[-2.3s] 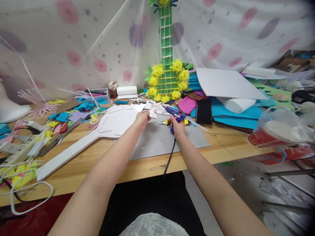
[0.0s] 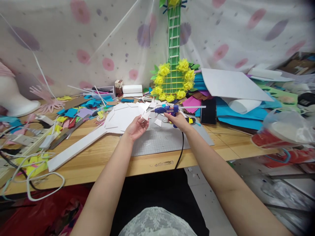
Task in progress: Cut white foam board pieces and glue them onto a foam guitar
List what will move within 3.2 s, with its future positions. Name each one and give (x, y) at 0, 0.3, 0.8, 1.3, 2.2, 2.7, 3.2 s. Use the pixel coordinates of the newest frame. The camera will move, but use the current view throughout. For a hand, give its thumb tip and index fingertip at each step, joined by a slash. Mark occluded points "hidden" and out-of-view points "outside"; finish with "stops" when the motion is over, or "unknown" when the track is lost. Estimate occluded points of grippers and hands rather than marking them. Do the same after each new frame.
blue hot glue gun: (169, 111) (171, 110) (166, 115) (166, 114) (175, 117) stops
tapered white foam board piece: (146, 115) (146, 115) (145, 117) (145, 117) (115, 128) (120, 128) (121, 128)
left hand: (141, 115)/(146, 116) (142, 116)/(147, 117) (142, 116)/(146, 117) (142, 116)/(145, 118) (110, 130)/(115, 126) (112, 132)/(116, 128) (112, 132)/(116, 127)
right hand: (164, 113)/(167, 117) (166, 112)/(170, 118) (162, 118)/(166, 122) (162, 116)/(166, 121) (171, 119)/(171, 123) stops

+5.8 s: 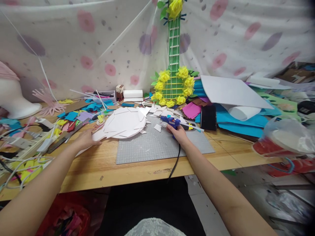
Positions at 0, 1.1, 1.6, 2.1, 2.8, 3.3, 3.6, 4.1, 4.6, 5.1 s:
white foam board guitar: (121, 124) (115, 99) (125, 110) (129, 114) (128, 122) stops
yellow and black utility knife: (185, 127) (182, 124) (196, 124) (169, 126) (128, 130) (126, 132) (126, 132) (127, 133) (129, 135) (130, 136)
left hand: (101, 142)/(97, 129) (115, 124)/(105, 120) (115, 132)/(108, 123) (113, 132)/(110, 123) (114, 139)/(115, 137) (116, 136)/(116, 139) stops
right hand: (168, 124)/(168, 124) (177, 124)/(182, 122) (192, 123)/(196, 119) unknown

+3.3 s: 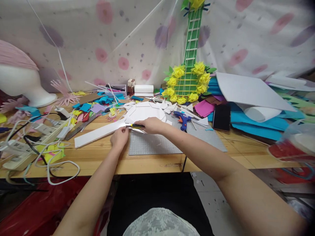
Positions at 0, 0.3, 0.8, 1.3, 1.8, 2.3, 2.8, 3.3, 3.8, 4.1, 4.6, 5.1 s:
yellow and black utility knife: (139, 125) (138, 125) (140, 126) (141, 128) (142, 130) (149, 133) (152, 137) stops
left hand: (128, 128)/(127, 131) (127, 129)/(127, 131) (128, 129)/(128, 131) (128, 129)/(128, 131) (128, 129)/(129, 132) (127, 129)/(128, 131) (131, 130)/(129, 130) (131, 129)/(128, 127) (131, 128)/(131, 127) (131, 127)/(131, 128) (131, 126)/(130, 128) (130, 127)/(131, 124)
right hand: (140, 128)/(135, 124) (139, 127)/(134, 125) (142, 128)/(136, 126) (143, 130)/(137, 126) (144, 132)/(139, 128) (153, 136)/(145, 130) (141, 131)/(139, 129) (136, 128)/(135, 128) (138, 127)/(136, 127) (136, 128)/(134, 126) (137, 126)/(135, 125) (139, 131)/(138, 128)

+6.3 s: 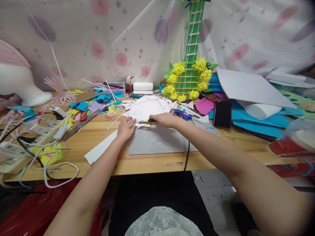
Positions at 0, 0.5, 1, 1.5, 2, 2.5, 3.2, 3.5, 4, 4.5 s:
blue hot glue gun: (183, 115) (183, 115) (183, 115) (183, 115) (183, 115) (183, 115) (185, 116) (185, 115) (196, 105) (203, 111)
yellow and black utility knife: (152, 121) (149, 122) (150, 123) (153, 124) (162, 123) (161, 125) (166, 131) stops
left hand: (135, 126)/(136, 121) (135, 127)/(136, 121) (139, 128)/(136, 121) (139, 128)/(137, 121) (139, 127)/(137, 120) (138, 124)/(139, 124) (139, 124)/(139, 124) (134, 115)/(132, 114) (146, 113)/(146, 109) (171, 119)/(173, 120)
right hand: (152, 123)/(151, 122) (149, 124)/(148, 122) (150, 124)/(149, 124) (153, 124)/(152, 124) (162, 125)/(159, 122) (161, 128)/(157, 124) (183, 122)/(190, 117) (184, 120)/(189, 117) (191, 116)/(193, 111) (193, 118)/(196, 116)

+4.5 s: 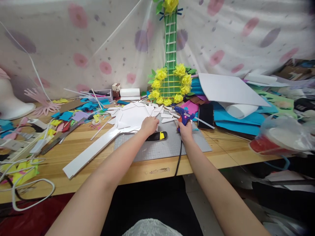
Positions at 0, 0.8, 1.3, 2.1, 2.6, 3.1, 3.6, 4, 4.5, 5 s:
blue hot glue gun: (184, 115) (182, 116) (165, 114) (164, 112) (165, 111) (180, 114) (180, 116) stops
small white foam board piece: (158, 128) (153, 119) (144, 116) (144, 117) (145, 116) (145, 113) (145, 115) (146, 116) stops
left hand: (156, 124)/(159, 125) (155, 123)/(157, 118) (140, 114)/(144, 117) (141, 115)/(146, 118) (143, 113)/(146, 116) (146, 115)/(144, 112) (144, 117)/(143, 113) (145, 119)/(145, 114) (146, 120)/(145, 116) (149, 120)/(146, 117)
right hand: (178, 122)/(181, 120) (176, 121)/(179, 119) (162, 118)/(164, 122) (160, 115)/(164, 119) (163, 114)/(167, 120) (181, 113)/(177, 117) (178, 114)/(175, 118) stops

